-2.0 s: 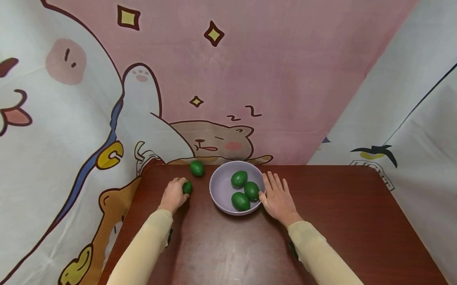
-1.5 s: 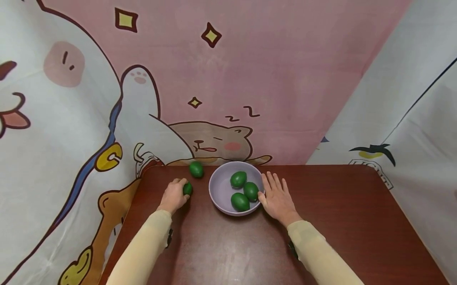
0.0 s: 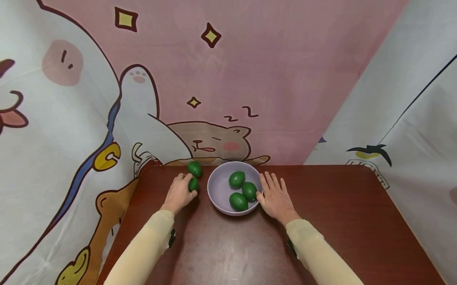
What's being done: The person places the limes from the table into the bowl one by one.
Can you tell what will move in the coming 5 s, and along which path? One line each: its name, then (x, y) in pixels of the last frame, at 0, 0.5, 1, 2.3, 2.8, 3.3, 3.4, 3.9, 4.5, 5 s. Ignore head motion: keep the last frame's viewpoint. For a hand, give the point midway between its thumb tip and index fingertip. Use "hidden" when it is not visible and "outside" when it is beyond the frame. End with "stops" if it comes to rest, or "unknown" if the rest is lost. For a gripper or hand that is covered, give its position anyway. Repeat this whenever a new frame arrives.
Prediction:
green lime: (193, 184) (196, 181) (201, 178) (210, 178) (213, 179) (214, 179) (214, 179) (216, 182) (219, 184) (220, 185)
left hand: (199, 185) (203, 180) (207, 178) (217, 178) (220, 179) (222, 180) (222, 180) (223, 182) (226, 184) (227, 185)

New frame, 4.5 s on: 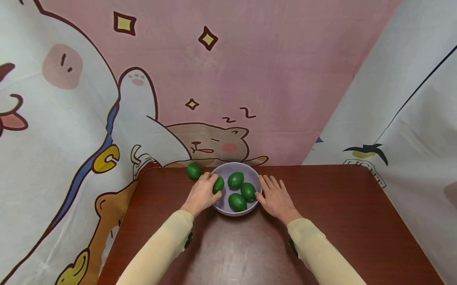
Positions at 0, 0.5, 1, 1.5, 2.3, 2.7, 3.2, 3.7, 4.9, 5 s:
green lime: (218, 184) (219, 185) (220, 188) (221, 189) (222, 190) (222, 191) stops
left hand: (225, 185) (226, 186) (227, 188) (228, 190) (229, 190) (228, 190) (228, 190) (227, 189) (214, 180) (213, 180)

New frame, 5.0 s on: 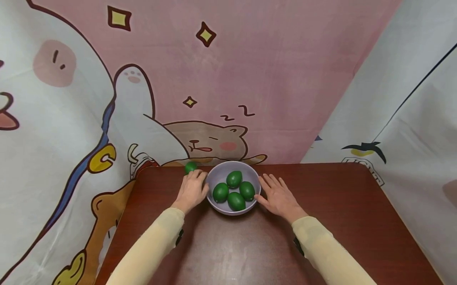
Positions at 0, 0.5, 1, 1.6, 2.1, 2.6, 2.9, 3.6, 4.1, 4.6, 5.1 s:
green lime: (191, 168) (191, 168) (191, 168) (191, 168) (193, 168) (193, 169) (193, 168) (194, 170) (195, 171) (197, 174) (197, 177)
left hand: (212, 179) (205, 176) (199, 175) (198, 172) (200, 171) (201, 172) (201, 172) (201, 173) (202, 173) (202, 177) (202, 181)

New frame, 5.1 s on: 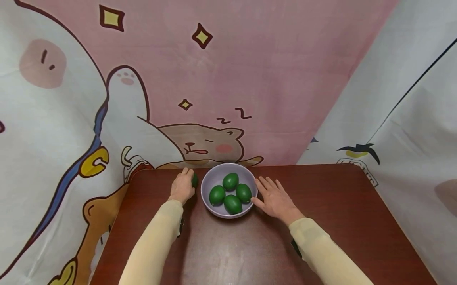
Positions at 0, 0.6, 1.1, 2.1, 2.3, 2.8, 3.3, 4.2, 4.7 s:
green lime: (193, 180) (193, 183) (193, 187) (192, 192) (192, 190) (194, 181) (195, 176) (206, 174) (211, 176)
left hand: (198, 184) (198, 184) (198, 187) (198, 192) (199, 189) (200, 181) (202, 175) (213, 175) (218, 177)

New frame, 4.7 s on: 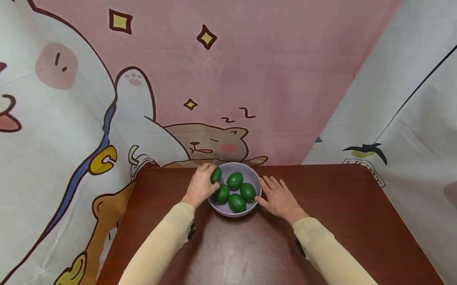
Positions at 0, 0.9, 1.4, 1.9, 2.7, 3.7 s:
green lime: (216, 175) (220, 178) (220, 178) (223, 178) stops
left hand: (223, 176) (226, 178) (226, 177) (226, 177) (226, 180) (227, 188)

